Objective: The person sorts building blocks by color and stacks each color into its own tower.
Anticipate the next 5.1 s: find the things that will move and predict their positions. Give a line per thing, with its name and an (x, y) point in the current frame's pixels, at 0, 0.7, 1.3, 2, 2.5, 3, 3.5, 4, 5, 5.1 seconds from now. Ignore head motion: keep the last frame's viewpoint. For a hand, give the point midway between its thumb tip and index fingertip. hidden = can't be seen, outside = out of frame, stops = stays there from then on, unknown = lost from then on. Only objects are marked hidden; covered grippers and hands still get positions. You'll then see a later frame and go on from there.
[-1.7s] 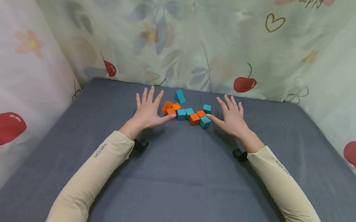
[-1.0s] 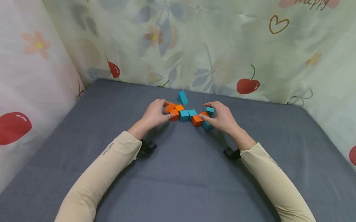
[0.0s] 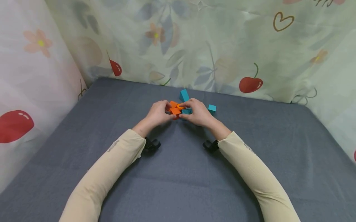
orange cube: (176, 113) (175, 112) (173, 114) (164, 121) (157, 123) stops
left hand: (174, 112) (173, 113) (170, 114) (162, 121) (156, 123) stops
right hand: (179, 111) (177, 111) (175, 114) (166, 122) (160, 123) (159, 123) (160, 123) (172, 113) (180, 106) (180, 106)

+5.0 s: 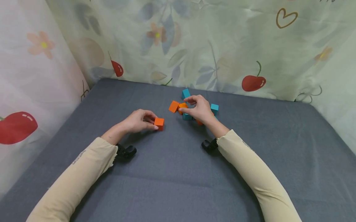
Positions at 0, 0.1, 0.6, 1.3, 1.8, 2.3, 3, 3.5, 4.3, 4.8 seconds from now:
light orange cube: (182, 108) (183, 108) (183, 108) (182, 107) (179, 107) (173, 115) (170, 123) stops
right hand: (182, 106) (182, 106) (182, 107) (181, 107) (178, 108) (173, 114) (169, 123) (169, 122) (170, 122) (180, 118)

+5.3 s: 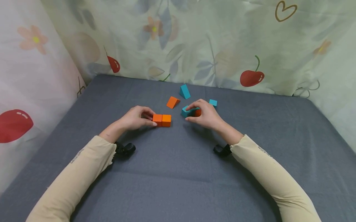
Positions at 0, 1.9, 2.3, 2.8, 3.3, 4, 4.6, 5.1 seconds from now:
orange cube: (198, 113) (197, 116) (194, 114) (181, 113) (171, 113) (158, 114) stops
right hand: (186, 115) (196, 114) (192, 113) (179, 113) (169, 112) (158, 113) (162, 112) (176, 110)

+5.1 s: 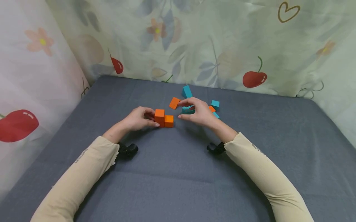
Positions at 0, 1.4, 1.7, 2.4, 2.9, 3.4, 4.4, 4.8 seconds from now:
orange cube: (212, 109) (209, 111) (209, 112) (205, 111) (205, 110) (201, 108) (178, 115) (173, 115)
right hand: (179, 110) (203, 110) (206, 111) (206, 111) (206, 108) (202, 107) (180, 113) (175, 114)

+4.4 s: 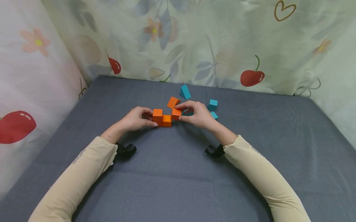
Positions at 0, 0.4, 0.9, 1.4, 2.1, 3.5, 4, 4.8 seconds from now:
orange cube: (176, 114) (171, 114) (168, 114) stops
right hand: (178, 113) (173, 113) (169, 113) (169, 113) (173, 107) (173, 103) (173, 103) (174, 99)

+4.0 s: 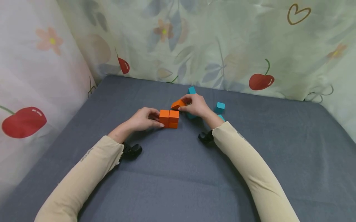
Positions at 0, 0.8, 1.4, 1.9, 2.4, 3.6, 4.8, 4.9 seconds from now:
orange triangular block: (179, 105) (182, 100) (177, 105) (171, 109) stops
left hand: (164, 121) (164, 121) (164, 120) (164, 121) (164, 121) (167, 114) (192, 109) (194, 109)
right hand: (180, 105) (181, 101) (176, 104) (172, 108) (171, 111) (174, 113) (202, 114) (205, 114)

